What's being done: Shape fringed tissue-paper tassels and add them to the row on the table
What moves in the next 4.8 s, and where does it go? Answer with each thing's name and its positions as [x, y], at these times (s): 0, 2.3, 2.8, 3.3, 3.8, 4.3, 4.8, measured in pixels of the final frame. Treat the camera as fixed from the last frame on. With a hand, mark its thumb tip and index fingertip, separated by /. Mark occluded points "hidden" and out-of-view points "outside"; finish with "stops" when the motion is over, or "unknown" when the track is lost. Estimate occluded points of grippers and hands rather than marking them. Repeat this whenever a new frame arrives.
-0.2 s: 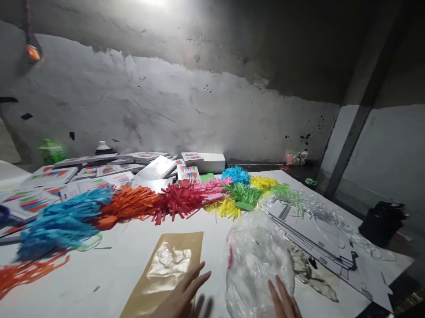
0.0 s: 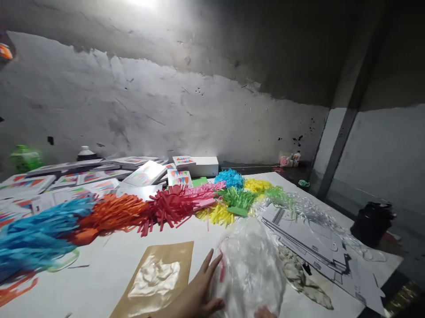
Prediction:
clear crumpled plastic bag: [248, 269] hidden hidden outside stops

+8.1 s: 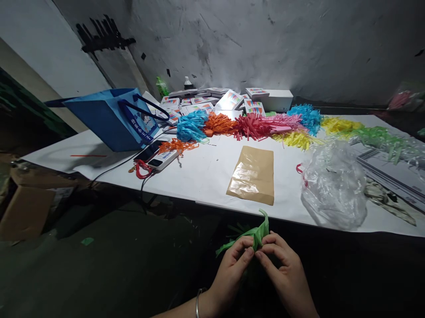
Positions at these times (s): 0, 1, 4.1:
stack of green fringed tissue paper: [256, 235] [258, 243] [226, 146]
left hand: [255, 249]/[257, 250] [254, 248]/[262, 249] [222, 115]/[220, 115]
right hand: [258, 252]/[257, 260] [263, 246]/[260, 231] unknown

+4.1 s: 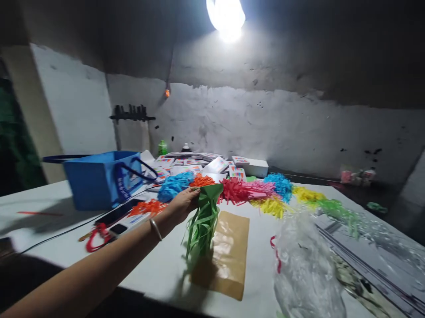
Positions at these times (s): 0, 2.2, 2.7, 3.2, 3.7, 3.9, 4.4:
stack of green fringed tissue paper: [204, 216] [290, 198] stops
light green fringed tissue tassel: hidden [247, 299] [243, 288] [263, 284] [231, 274] [224, 269] [227, 279]
brown kraft pouch: [226, 254] [211, 221] stops
left hand: [204, 190]/[202, 189] [221, 237]/[229, 222] [234, 256]/[228, 277] outside [194, 240]/[195, 237] [207, 292]/[218, 269] [167, 251]/[179, 241]

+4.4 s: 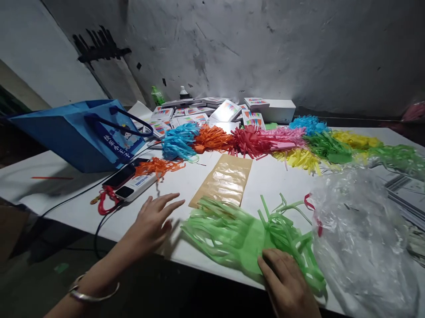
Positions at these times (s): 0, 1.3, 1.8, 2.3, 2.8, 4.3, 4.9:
left hand: [174, 218]/[188, 206] [235, 241]/[236, 249] [235, 227]/[234, 226] [239, 249]/[241, 252] [235, 237]/[232, 239] [239, 240]/[241, 243] [242, 238]/[242, 244]
right hand: [273, 274]/[258, 260] [272, 247]/[267, 247] [264, 251]/[254, 247] [268, 257]/[259, 252] [262, 244]/[255, 244] [276, 244]/[265, 246] [264, 242]/[260, 252]

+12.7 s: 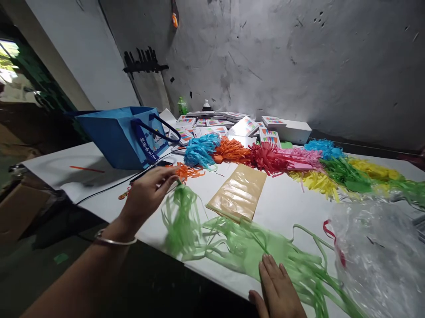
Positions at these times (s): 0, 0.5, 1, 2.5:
light green fringed tissue tassel: [182, 216] [175, 196] stops
light green fringed tissue sheet: [264, 254] [264, 254] [285, 283] [293, 291]
left hand: [181, 179]/[179, 172] [249, 247]/[248, 221] [254, 296]/[264, 303] [259, 279]/[260, 292]
right hand: [256, 289]/[258, 267] [273, 309]/[264, 290] [298, 310]/[286, 301] unknown

